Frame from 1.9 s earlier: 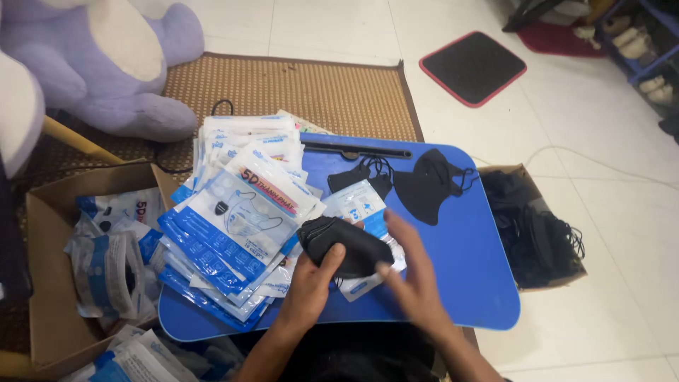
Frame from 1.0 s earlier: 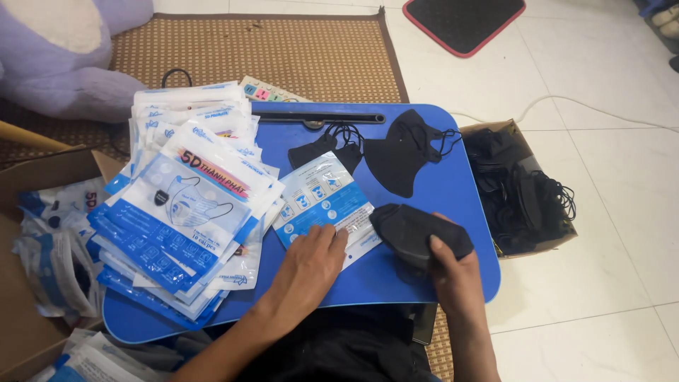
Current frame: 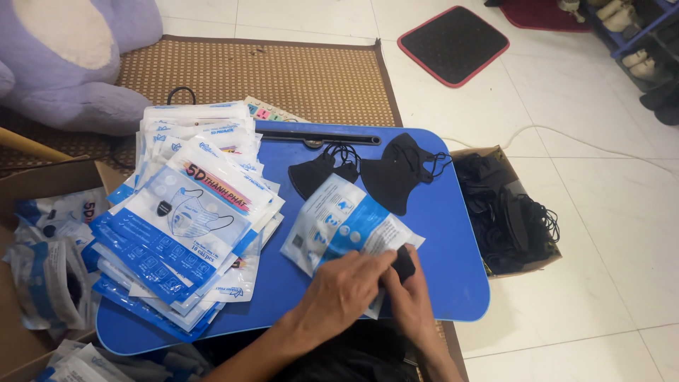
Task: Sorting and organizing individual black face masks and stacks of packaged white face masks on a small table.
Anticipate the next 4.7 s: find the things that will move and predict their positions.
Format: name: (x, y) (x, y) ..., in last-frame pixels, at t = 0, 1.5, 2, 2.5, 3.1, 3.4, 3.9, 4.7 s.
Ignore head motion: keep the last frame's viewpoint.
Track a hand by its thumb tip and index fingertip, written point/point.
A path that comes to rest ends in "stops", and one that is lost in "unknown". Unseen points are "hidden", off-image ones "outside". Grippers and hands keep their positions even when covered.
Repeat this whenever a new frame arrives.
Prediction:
blue and white mask pouch: (348, 231) hidden outside outside stops
small stack of mask pouches: (187, 215) (187, 215) (187, 215) (187, 215) (199, 224) (199, 220) (201, 222) (351, 144)
left hand: (370, 272)/(392, 252) (348, 361)/(367, 321) unknown

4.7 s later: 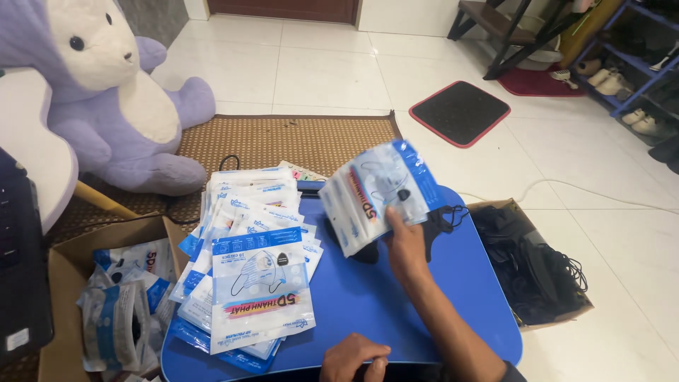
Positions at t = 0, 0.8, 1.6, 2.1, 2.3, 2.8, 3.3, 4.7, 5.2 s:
small stack of mask pouches: (379, 195) (356, 217) stops
black face mask: (433, 229) (433, 229) (417, 231) (391, 286) (388, 304) (399, 353) (365, 321) (332, 304) (327, 287)
black face mask: (367, 253) (367, 253) (367, 253) (367, 253) (367, 253) (367, 253) (371, 260) (392, 295) (386, 292)
left hand: (381, 353)/(392, 350) (379, 338)/(387, 336) (392, 323)/(395, 316) (388, 314)/(387, 294) (382, 307)/(377, 282) (372, 361)/(391, 328) (357, 328)/(359, 321) (332, 317)/(331, 302) (325, 302)/(330, 295)
right hand: (388, 208)/(391, 193) (376, 219)/(372, 225) (417, 251)/(425, 225) (405, 315)/(405, 287) (396, 328)/(395, 296) (402, 299)/(401, 284) (370, 261)/(371, 260) (415, 347)/(408, 331) (392, 315)/(392, 289)

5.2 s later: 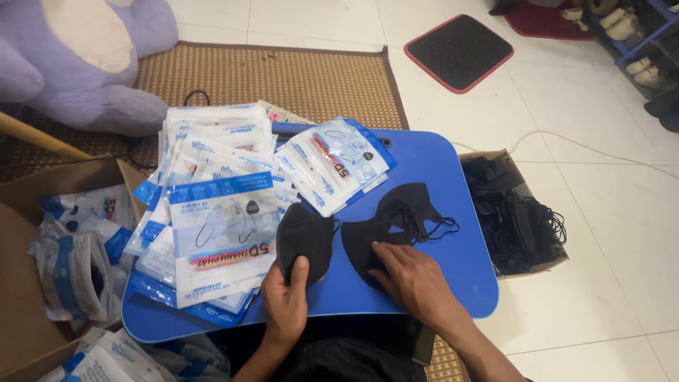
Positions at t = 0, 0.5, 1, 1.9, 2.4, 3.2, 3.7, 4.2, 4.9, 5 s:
black face mask: (304, 242) (312, 247) (296, 243) (311, 235) (311, 242) (319, 250) (329, 252) (315, 253) (330, 253) (330, 253)
black face mask: (367, 246) (368, 246) (367, 246) (321, 227) (316, 237) hidden hidden hidden hidden hidden
black face mask: (407, 206) (407, 206) (407, 206) (407, 206) (407, 206) (407, 206) (405, 198) (344, 234) (337, 245) (337, 245)
left hand: (300, 260)/(305, 251) (305, 262)/(307, 242) (285, 259)/(286, 236) (302, 265)/(304, 245) (302, 258)/(313, 247) (309, 265)/(318, 251) (316, 263)/(325, 249) (313, 258)/(329, 255) (309, 255)/(335, 261) (314, 258)/(336, 263)
right hand: (372, 272)/(374, 245) (378, 273)/(365, 249) (365, 294)/(365, 260) (315, 279)/(308, 258) (321, 275)/(316, 256) (325, 249)/(335, 203) (409, 220)/(394, 198) (345, 268)/(334, 256) (328, 307)/(313, 289) (322, 306)/(311, 294)

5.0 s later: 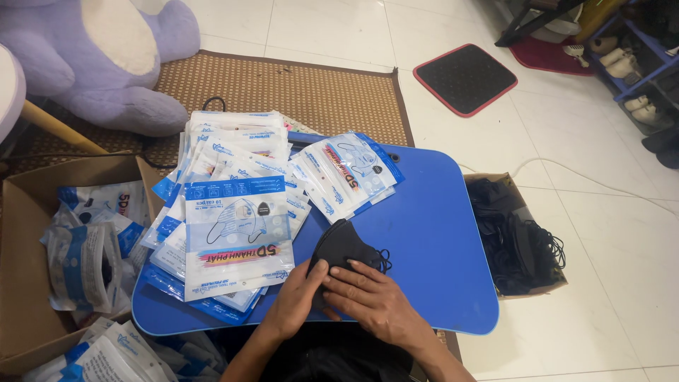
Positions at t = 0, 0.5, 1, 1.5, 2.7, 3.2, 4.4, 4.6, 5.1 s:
black face mask: (343, 258) (343, 260) (339, 267) (325, 270) (318, 264) (320, 265) (352, 260) (349, 259) (345, 259)
thick stack of black masks: (532, 249) (532, 249) (532, 249) (532, 249) (520, 242) (557, 240) (417, 185) (416, 183) (411, 183)
left hand: (327, 262)/(346, 269) (334, 269)/(344, 268) (331, 281)/(339, 278) (314, 281)/(313, 267) (313, 268)/(312, 268) (313, 271)/(316, 271) (341, 271)/(347, 256) (339, 268)/(346, 255) (336, 271)/(344, 252)
right hand: (332, 308)/(323, 295) (354, 269)/(358, 242) (340, 275)/(352, 235) (399, 279)/(407, 254) (497, 250)/(523, 235) (561, 238)/(567, 241) (408, 215)/(422, 181) (403, 206)/(419, 178) (405, 209)/(407, 192)

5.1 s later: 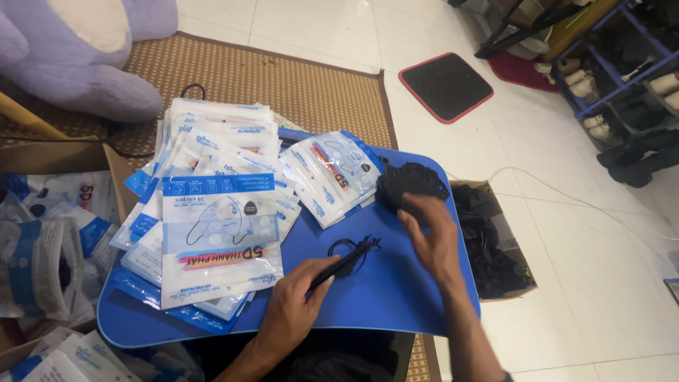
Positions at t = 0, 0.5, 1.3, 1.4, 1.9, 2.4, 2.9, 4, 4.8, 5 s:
black face mask: (342, 265) (344, 253) (336, 250) (336, 250) (335, 250) (334, 247) (326, 254) (329, 258) stops
left hand: (332, 278)/(340, 258) (328, 282)/(334, 254) (335, 283)/(332, 251) (330, 277)/(332, 251) (332, 281)/(332, 253) (334, 283)/(334, 253) (319, 270)/(323, 257) (323, 271)/(327, 261) (323, 274)/(327, 272) (324, 274)/(326, 271)
right hand: (401, 214)/(404, 198) (341, 279)/(345, 244) (342, 272)/(339, 249) (343, 271)/(338, 250) (342, 270)/(337, 250) (355, 275)/(335, 253) (381, 238)/(373, 225) (401, 210)/(407, 189) (402, 211)/(409, 190) (396, 218)/(410, 190)

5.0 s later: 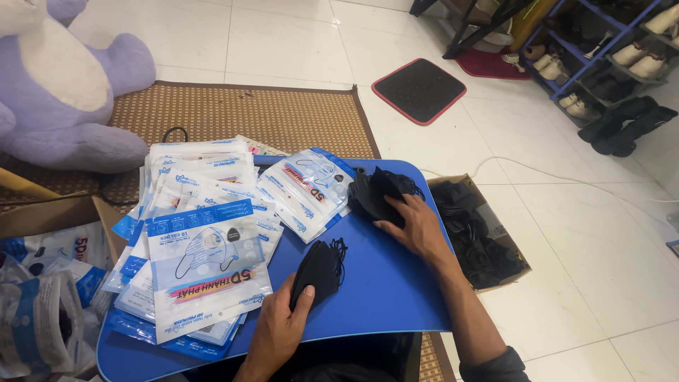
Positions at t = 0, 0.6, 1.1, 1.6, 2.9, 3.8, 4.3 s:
black face mask: (317, 273) (318, 274) (320, 275) (320, 276) (311, 282) (306, 289) (313, 291)
thin bunch of black masks: hidden (393, 184) (396, 182) (397, 182) (347, 313) (315, 297) hidden
left hand: (311, 287)/(315, 284) (312, 288)/(317, 282) (313, 288)/(318, 288) (313, 289)/(317, 281) (302, 279)/(312, 264) (307, 286)/(308, 281) (305, 283)/(310, 292)
right hand: (376, 224)/(387, 195) (390, 211)/(388, 200) (402, 202)/(402, 196) (402, 204)/(404, 197) (353, 307)/(367, 295) (311, 288)/(307, 249) (370, 223)/(373, 193)

